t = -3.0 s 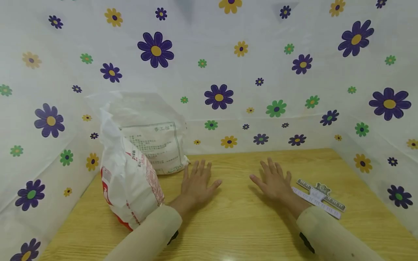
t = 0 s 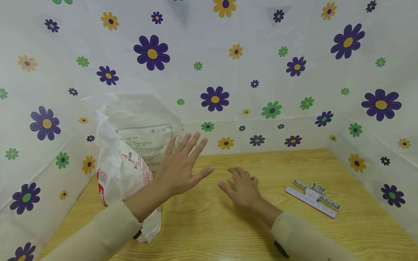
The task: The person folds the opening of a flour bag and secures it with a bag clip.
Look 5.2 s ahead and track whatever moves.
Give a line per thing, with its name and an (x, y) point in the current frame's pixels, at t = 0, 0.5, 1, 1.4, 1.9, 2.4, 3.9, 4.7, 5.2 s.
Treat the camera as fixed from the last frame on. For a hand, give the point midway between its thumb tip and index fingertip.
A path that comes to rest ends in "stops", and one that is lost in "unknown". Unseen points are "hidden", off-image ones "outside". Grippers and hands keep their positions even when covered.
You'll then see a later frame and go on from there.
white and red flour bag: (124, 175) (124, 175) (124, 175) (124, 175) (124, 175) (124, 175) (124, 175) (132, 176) (133, 177)
left hand: (203, 152) (203, 149) (200, 145) (194, 139) (178, 126) unknown
right hand: (217, 172) (210, 174) (204, 176) (199, 178) (191, 184) (184, 189) (159, 210) (145, 224) (147, 225)

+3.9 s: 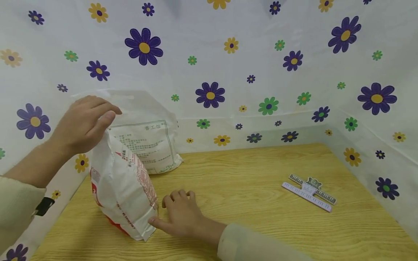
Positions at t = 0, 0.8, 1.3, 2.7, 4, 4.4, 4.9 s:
white and red flour bag: (121, 181) (122, 177) (122, 178) (128, 168) (141, 166) (146, 165) (152, 164)
left hand: (117, 114) (106, 115) (105, 115) (111, 112) (112, 114) (115, 115) (122, 114)
right hand: (154, 208) (140, 223) (143, 223) (168, 206) (185, 197) (190, 195) (195, 193)

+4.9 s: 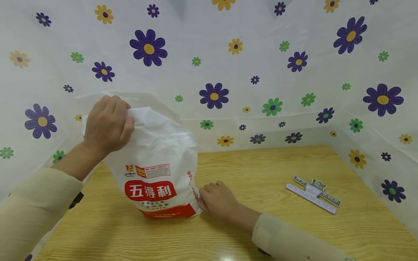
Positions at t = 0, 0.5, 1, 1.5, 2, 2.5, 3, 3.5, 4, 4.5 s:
white and red flour bag: (157, 165) (166, 163) (176, 162) (188, 161) (201, 159) (213, 158) (221, 157) stops
left hand: (127, 115) (135, 115) (147, 114) (160, 112) (175, 111) (188, 110) (199, 110) (189, 110) (184, 112) (183, 112)
right hand: (198, 194) (205, 192) (212, 190) (221, 189) (231, 188) (240, 187) (248, 187) (257, 154) (249, 126) (246, 129)

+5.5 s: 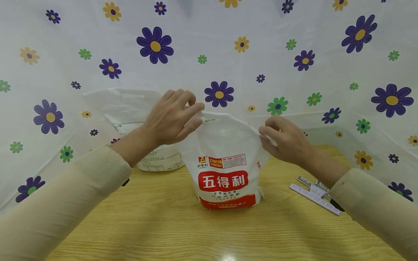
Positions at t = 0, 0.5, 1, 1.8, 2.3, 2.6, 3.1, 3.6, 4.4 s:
left hand: (195, 114) (203, 116) (213, 122) (217, 125) stops
right hand: (250, 135) (248, 136) (243, 138) (246, 143) (253, 137) (262, 136) (276, 148) (284, 166) (298, 182)

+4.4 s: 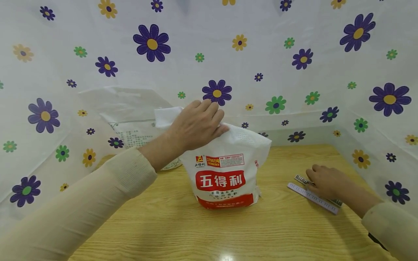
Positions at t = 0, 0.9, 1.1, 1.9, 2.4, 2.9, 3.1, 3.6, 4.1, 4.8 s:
lilac plastic bag clip: (313, 197) (307, 183) (304, 175) (292, 143) (285, 144) (277, 142) (272, 140) (263, 138) (245, 133) (235, 127)
right hand: (296, 181) (291, 173) (288, 166) (284, 137) (277, 137) (270, 136) (266, 134) (255, 130) (238, 124) (228, 116)

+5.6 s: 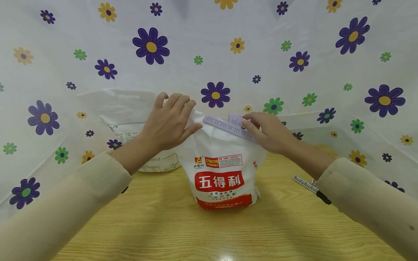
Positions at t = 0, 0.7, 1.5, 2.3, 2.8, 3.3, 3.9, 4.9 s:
white and red flour bag: (219, 158) (219, 159) (219, 159) (219, 159) (219, 158) (219, 158) (219, 157) (220, 146)
lilac plastic bag clip: (232, 127) (232, 127) (232, 127) (232, 127) (232, 127) (233, 128) (233, 127) (234, 116)
left hand: (192, 115) (167, 117) (164, 147) (178, 167) unknown
right hand: (234, 122) (246, 138) (245, 158) (243, 166) (239, 173) (235, 180) (236, 181) (237, 173)

